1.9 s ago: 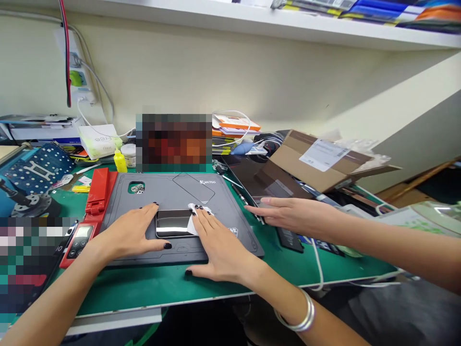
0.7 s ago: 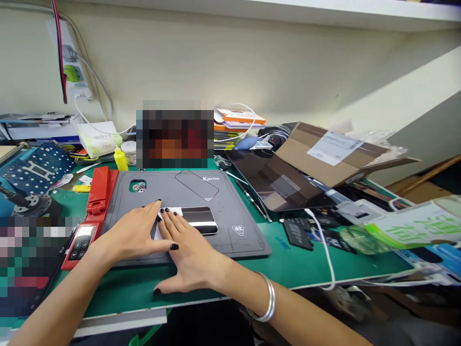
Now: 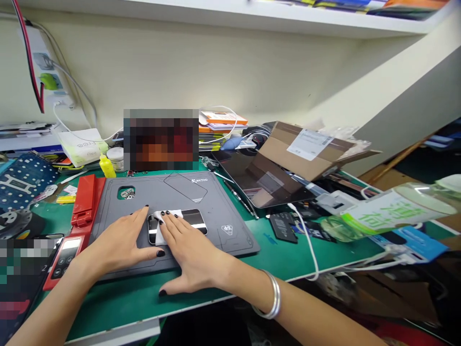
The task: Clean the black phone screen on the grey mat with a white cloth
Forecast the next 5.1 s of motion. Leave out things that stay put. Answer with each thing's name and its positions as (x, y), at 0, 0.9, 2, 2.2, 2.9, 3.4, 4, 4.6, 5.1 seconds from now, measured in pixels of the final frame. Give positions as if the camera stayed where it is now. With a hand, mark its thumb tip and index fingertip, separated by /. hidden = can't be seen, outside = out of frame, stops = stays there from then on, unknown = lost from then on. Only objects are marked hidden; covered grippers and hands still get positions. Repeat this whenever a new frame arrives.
white cloth: (166, 223) (195, 224) (154, 220) (154, 220) (178, 219) (189, 218) (192, 217) (195, 218) (219, 222)
left hand: (158, 249)/(148, 210) (152, 240)/(152, 216) (160, 248)/(154, 210) stops
right hand: (160, 297)/(160, 226) (192, 293)/(187, 225) (144, 296)/(141, 223) (146, 294)/(145, 223) (178, 288)/(174, 221) (187, 283)/(182, 219) (190, 282)/(187, 219) (191, 279)/(189, 218) (204, 245)/(213, 203)

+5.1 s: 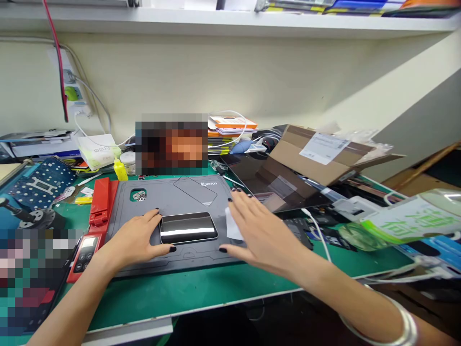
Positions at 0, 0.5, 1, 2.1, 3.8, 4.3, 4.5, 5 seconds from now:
white cloth: (233, 223) (215, 220) (215, 220) (215, 220) (215, 220) (236, 227) (235, 228) (228, 223)
small yellow bottle: (120, 170) (120, 170) (119, 168) (205, 218) hidden (116, 168) stops
right hand: (216, 246)/(225, 206) (143, 190)/(142, 183) (116, 172)/(118, 165) (209, 224)/(205, 216) unknown

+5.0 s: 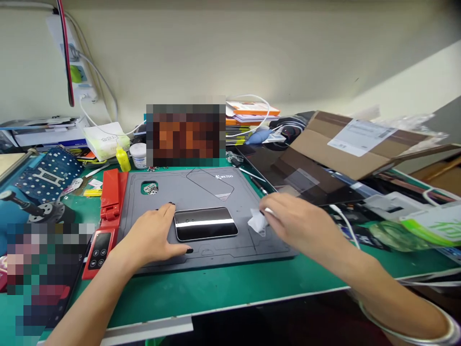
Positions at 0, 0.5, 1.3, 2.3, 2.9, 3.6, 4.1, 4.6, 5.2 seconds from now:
white cloth: (259, 221) (204, 228) (182, 218) (184, 224) (225, 218) (184, 212) (219, 219) (186, 220) (196, 218)
left hand: (185, 246)/(175, 210) (185, 250)/(176, 214) (177, 245)/(179, 215) (175, 251)/(177, 209) (176, 243)/(176, 208) (171, 243)/(174, 208) (175, 242)/(174, 206) stops
right hand: (271, 207)/(265, 213) (221, 237)/(209, 228) (171, 295)/(170, 221) (178, 307)/(173, 231) (212, 267)/(213, 211) (167, 294)/(169, 219) (211, 278)/(211, 215) (179, 303)/(175, 225) (185, 285)/(187, 216)

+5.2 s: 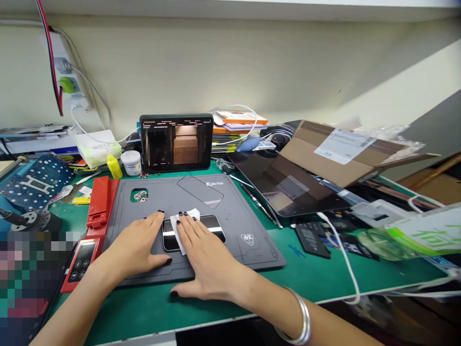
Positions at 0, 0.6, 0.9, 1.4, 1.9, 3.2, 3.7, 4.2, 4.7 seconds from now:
white cloth: (183, 227) (209, 226) (205, 230) (168, 229) (171, 226) (215, 231) (186, 235) (170, 226) (170, 230)
left hand: (163, 255)/(164, 216) (163, 246)/(164, 221) (164, 246)/(165, 220) (164, 263)/(166, 214) (163, 257)/(165, 217) (168, 261)/(163, 217) stops
right hand: (169, 297)/(175, 225) (198, 285)/(201, 221) (192, 306)/(194, 230) (159, 315)/(158, 235) (155, 304)/(161, 227) (207, 296)/(206, 229) (176, 322)/(178, 238) (156, 312)/(161, 232) (157, 312)/(160, 233)

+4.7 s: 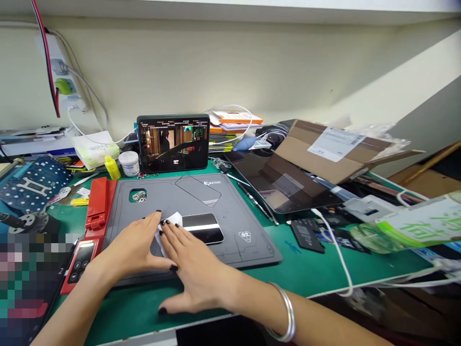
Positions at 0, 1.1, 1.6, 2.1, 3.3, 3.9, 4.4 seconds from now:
white cloth: (169, 229) (169, 229) (175, 225) (170, 226) (171, 232) (185, 225) (182, 235)
right hand: (158, 310)/(160, 232) (156, 309)/(161, 232) (160, 301)/(166, 227) (157, 312)/(161, 233) (164, 309)/(166, 232) (174, 299)/(176, 229) (179, 307)/(178, 232)

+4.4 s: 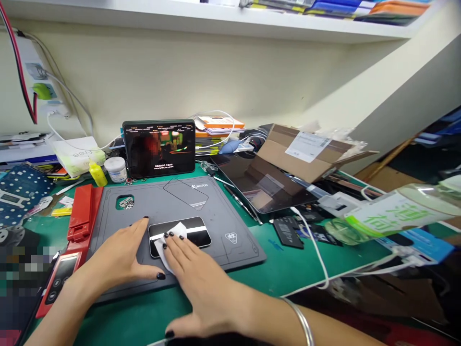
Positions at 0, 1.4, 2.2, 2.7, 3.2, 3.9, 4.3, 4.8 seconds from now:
white cloth: (170, 242) (190, 228) (196, 229) (192, 236) (191, 233) (189, 231) (183, 233) (180, 235)
left hand: (158, 269)/(150, 221) (149, 254)/(151, 225) stops
right hand: (167, 320)/(166, 239) (180, 299)/(181, 231) (191, 303)/(186, 235) (192, 306)/(185, 238) (187, 302)/(184, 235) (181, 296)/(180, 230) (174, 304)/(175, 235) (169, 309)/(171, 238)

